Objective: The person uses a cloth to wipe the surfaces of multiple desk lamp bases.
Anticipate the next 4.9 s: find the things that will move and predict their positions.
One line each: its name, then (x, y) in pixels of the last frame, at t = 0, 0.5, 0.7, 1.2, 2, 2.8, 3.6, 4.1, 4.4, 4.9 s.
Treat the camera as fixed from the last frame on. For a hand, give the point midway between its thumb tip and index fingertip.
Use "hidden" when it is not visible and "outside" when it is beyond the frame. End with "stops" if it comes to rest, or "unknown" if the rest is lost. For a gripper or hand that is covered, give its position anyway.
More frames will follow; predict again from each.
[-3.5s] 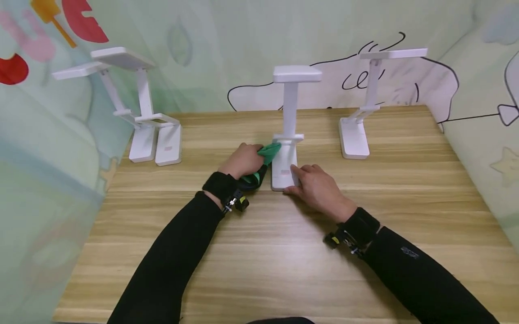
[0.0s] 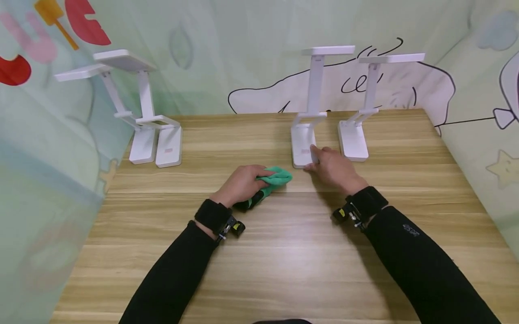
green cloth with black trim: (270, 183) (271, 183) (270, 183) (266, 180) (280, 171) (284, 176) (295, 176) stops
white folding desk lamp: (149, 118) (149, 118) (149, 118) (149, 118) (149, 118) (149, 118) (148, 119) (149, 120) (151, 120) (172, 125)
left hand: (278, 178) (278, 178) (278, 177) (272, 164) (280, 155) (252, 146) (187, 143) (185, 146) (186, 149) (203, 153)
right hand: (314, 157) (321, 152) (320, 153) (322, 156) (287, 158) (293, 165) (302, 165) stops

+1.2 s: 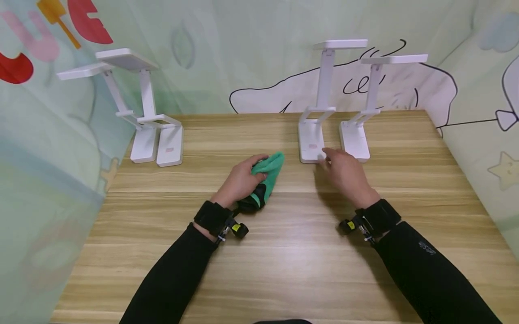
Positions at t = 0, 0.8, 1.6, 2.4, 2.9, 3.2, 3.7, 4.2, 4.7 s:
green cloth with black trim: (267, 180) (282, 171) (285, 176) (297, 176) (297, 177) (297, 177) (297, 178) (299, 177) (303, 178)
white folding desk lamp: (151, 118) (151, 118) (151, 118) (150, 118) (150, 119) (153, 119) (173, 125) (199, 136) (234, 150)
left hand: (274, 164) (282, 155) (253, 146) (189, 142) (186, 146) (187, 148) (205, 153) (228, 164) (257, 180)
right hand: (324, 156) (289, 158) (295, 165) (304, 165) (304, 166) (304, 166) (304, 166) (307, 165) (313, 167)

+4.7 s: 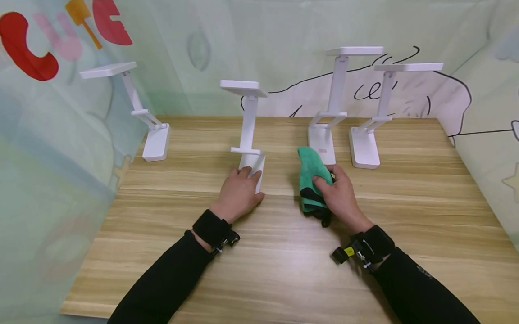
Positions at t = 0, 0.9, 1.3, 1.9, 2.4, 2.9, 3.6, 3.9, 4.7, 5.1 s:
green cloth with black trim: (312, 182) (319, 182) (322, 183) (295, 174) (290, 182) (286, 175) (295, 188) (295, 177) (292, 186) (299, 191)
white folding desk lamp: (246, 151) (282, 159) (287, 161) stops
left hand: (267, 182) (289, 196) (283, 192) (283, 164) stops
right hand: (323, 171) (329, 165) (334, 167) (305, 173) (300, 181) (295, 173) (301, 182) (304, 174) (299, 184) (303, 185)

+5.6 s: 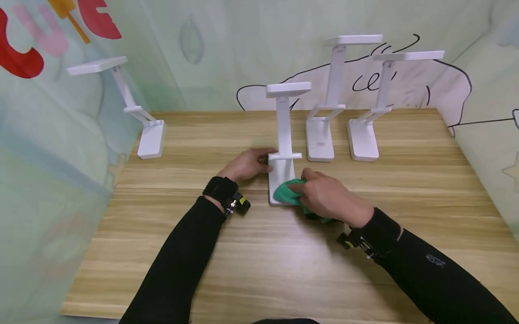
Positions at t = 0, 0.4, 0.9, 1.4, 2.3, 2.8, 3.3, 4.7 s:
green cloth with black trim: (294, 195) (290, 178) (301, 199) (291, 172) (306, 187) (323, 217) (288, 185) (280, 198)
right hand: (300, 190) (298, 176) (301, 191) (299, 168) (308, 168) (310, 190) (290, 177) (286, 196)

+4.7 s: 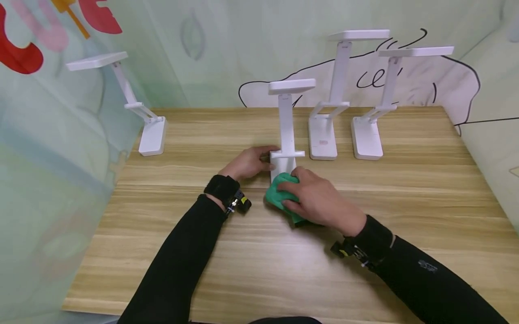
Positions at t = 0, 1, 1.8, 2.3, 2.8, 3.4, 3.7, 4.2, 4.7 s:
green cloth with black trim: (282, 197) (276, 198) (292, 178) (302, 195) (296, 197) (294, 189) (305, 203) (296, 183) (303, 182)
right hand: (289, 195) (285, 199) (298, 171) (300, 186) (296, 191) (296, 184) (301, 193) (296, 176) (299, 171)

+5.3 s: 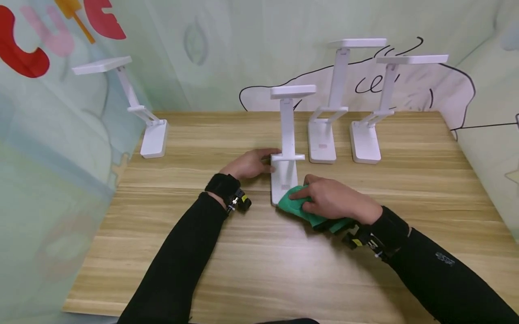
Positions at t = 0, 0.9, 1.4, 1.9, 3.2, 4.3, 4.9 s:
green cloth with black trim: (304, 209) (318, 198) (289, 197) (245, 186) (255, 180) (254, 176) (267, 209)
left hand: (284, 161) (283, 159) (272, 175) (264, 173) (263, 173) (263, 171) (280, 188)
right hand: (300, 199) (316, 192) (295, 181) (285, 187) (295, 193) (293, 185) (293, 184)

